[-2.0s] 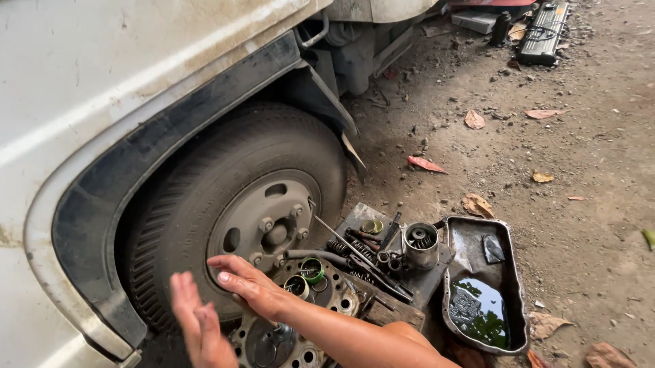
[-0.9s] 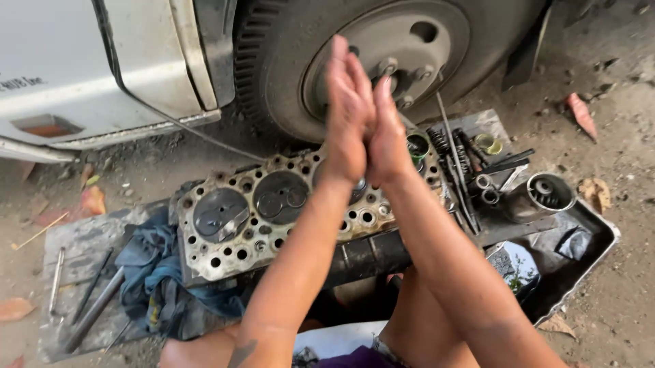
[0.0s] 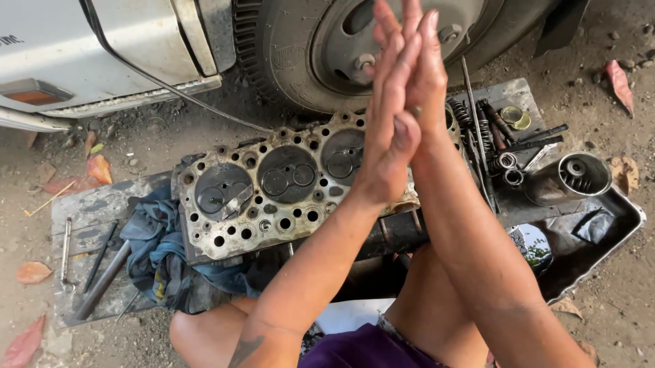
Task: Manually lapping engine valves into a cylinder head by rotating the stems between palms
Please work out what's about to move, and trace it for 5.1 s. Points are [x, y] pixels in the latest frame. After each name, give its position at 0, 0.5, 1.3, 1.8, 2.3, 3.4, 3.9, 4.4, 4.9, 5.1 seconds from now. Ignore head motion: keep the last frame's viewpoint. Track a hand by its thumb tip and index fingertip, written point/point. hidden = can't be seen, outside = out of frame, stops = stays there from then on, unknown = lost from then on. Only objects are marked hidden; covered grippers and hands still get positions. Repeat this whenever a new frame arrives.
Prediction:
wooden valve lapping stick: [414, 110] [384, 99] [371, 119] hidden hidden hidden hidden hidden hidden hidden
round metal engine valve: [371, 159] [371, 158] [367, 143] hidden hidden hidden hidden hidden hidden hidden
left hand: [394, 109]/[400, 31] [406, 116]/[408, 31] [380, 48]/outside [369, 21]/outside [424, 120]/[422, 36] [367, 49]/outside [413, 138]/[417, 60] [397, 110]/[399, 38] [415, 127]/[417, 43] [416, 129]/[418, 44]
right hand: [429, 28]/outside [408, 43]/[370, 4] [405, 22]/outside [405, 23]/outside [422, 24]/outside [405, 58]/[372, 31] [412, 62]/[387, 29] [409, 57]/[385, 29] [398, 55]/[371, 26] [416, 43]/[385, 14]

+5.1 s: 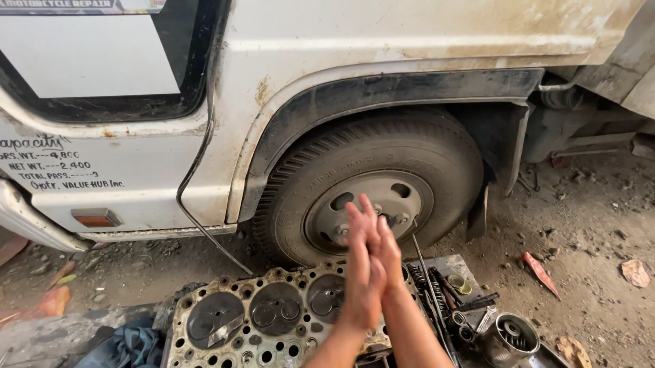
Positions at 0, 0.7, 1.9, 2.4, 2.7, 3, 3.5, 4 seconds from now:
left hand: [384, 280]/[382, 225] [353, 215]/[338, 186] [358, 213]/[346, 185] [372, 256]/[365, 214] [388, 280]/[386, 232] [383, 272]/[375, 227] [387, 277]/[374, 226] [393, 265]/[380, 220]
right hand: [380, 219]/[359, 197] [382, 222]/[359, 203] [381, 218]/[358, 200] [385, 221]/[362, 199] [379, 227]/[356, 202] [372, 227]/[347, 206] [393, 227]/[360, 211] [385, 228]/[365, 202]

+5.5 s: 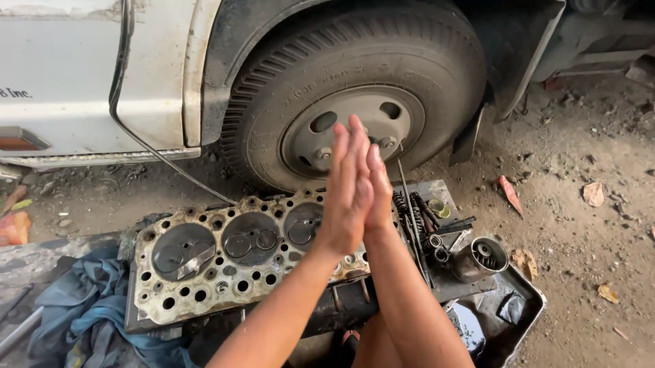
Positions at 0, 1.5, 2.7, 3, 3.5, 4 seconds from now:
left hand: [375, 179]/[365, 145] [353, 217]/[350, 201] [351, 213]/[357, 197] stops
right hand: [375, 149]/[356, 120] [336, 228]/[345, 223] [344, 230]/[352, 230] [343, 230]/[351, 229] [342, 229]/[350, 227] [349, 224]/[348, 223]

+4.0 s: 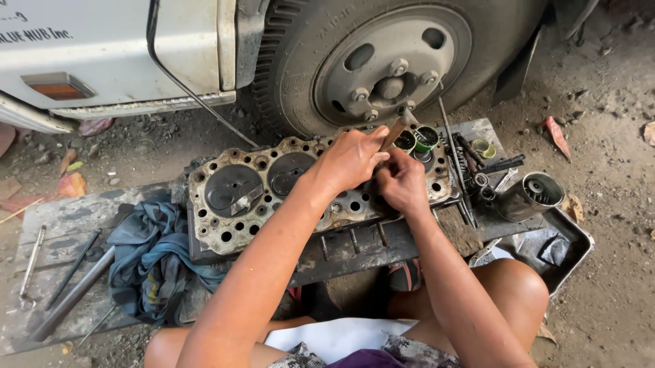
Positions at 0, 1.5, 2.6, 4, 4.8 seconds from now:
wooden valve lapping stick: [394, 134] [392, 139] [390, 138] [383, 147] [363, 104]
left hand: [387, 156]/[390, 138] [382, 158]/[387, 138] [381, 158]/[383, 138] [367, 143]/[354, 119] [359, 60]/[350, 29]
right hand: [381, 171]/[379, 169] [369, 176]/[377, 174] [364, 175]/[373, 172] [410, 124]/[409, 133] [385, 67]/[366, 43]

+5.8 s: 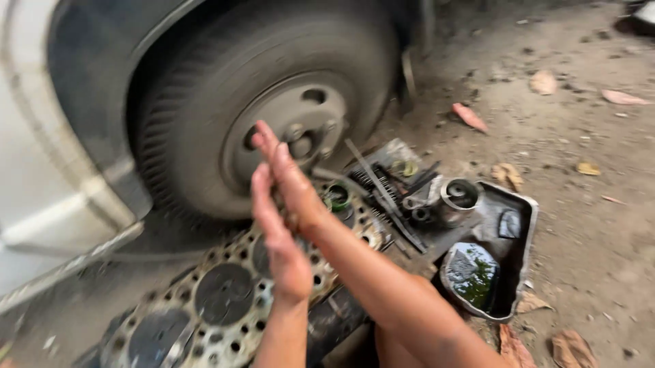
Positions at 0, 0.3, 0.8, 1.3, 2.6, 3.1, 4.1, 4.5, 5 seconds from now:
wooden valve lapping stick: hidden hidden [279, 215] hidden [264, 234] [262, 236] [257, 242] [264, 241] [271, 238]
left hand: [263, 225]/[254, 168] [252, 195]/[238, 146] [259, 185]/[233, 137] [252, 202]/[233, 145] [262, 249]/[247, 182] [266, 256]/[257, 185] [222, 235]/[222, 175] [267, 263]/[262, 180] [271, 258]/[260, 181]
right hand: [279, 152]/[253, 131] [286, 174]/[265, 146] [269, 167]/[251, 139] [272, 185]/[247, 150] [261, 194]/[234, 170] [281, 177]/[258, 145] [256, 208]/[232, 170] [262, 202]/[235, 168] [272, 195]/[251, 163]

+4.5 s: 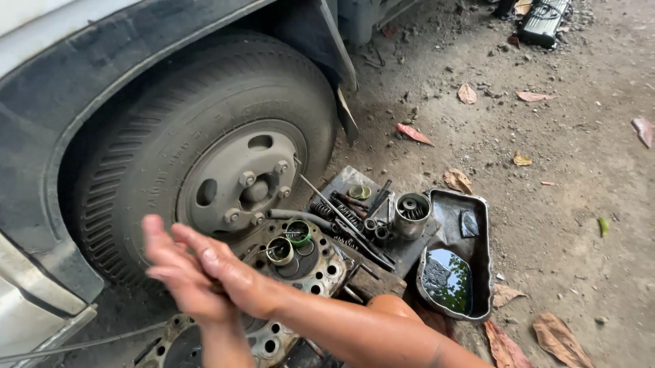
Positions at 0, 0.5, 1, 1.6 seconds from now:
wooden valve lapping stick: [218, 288] [225, 284] [258, 295] [225, 285]
left hand: [214, 311]/[202, 229] [218, 306]/[203, 230] [206, 309]/[205, 232] [191, 286]/[195, 214]
right hand: [208, 249]/[179, 221] [218, 240]/[196, 212] [222, 231]/[196, 204] [218, 247]/[190, 215]

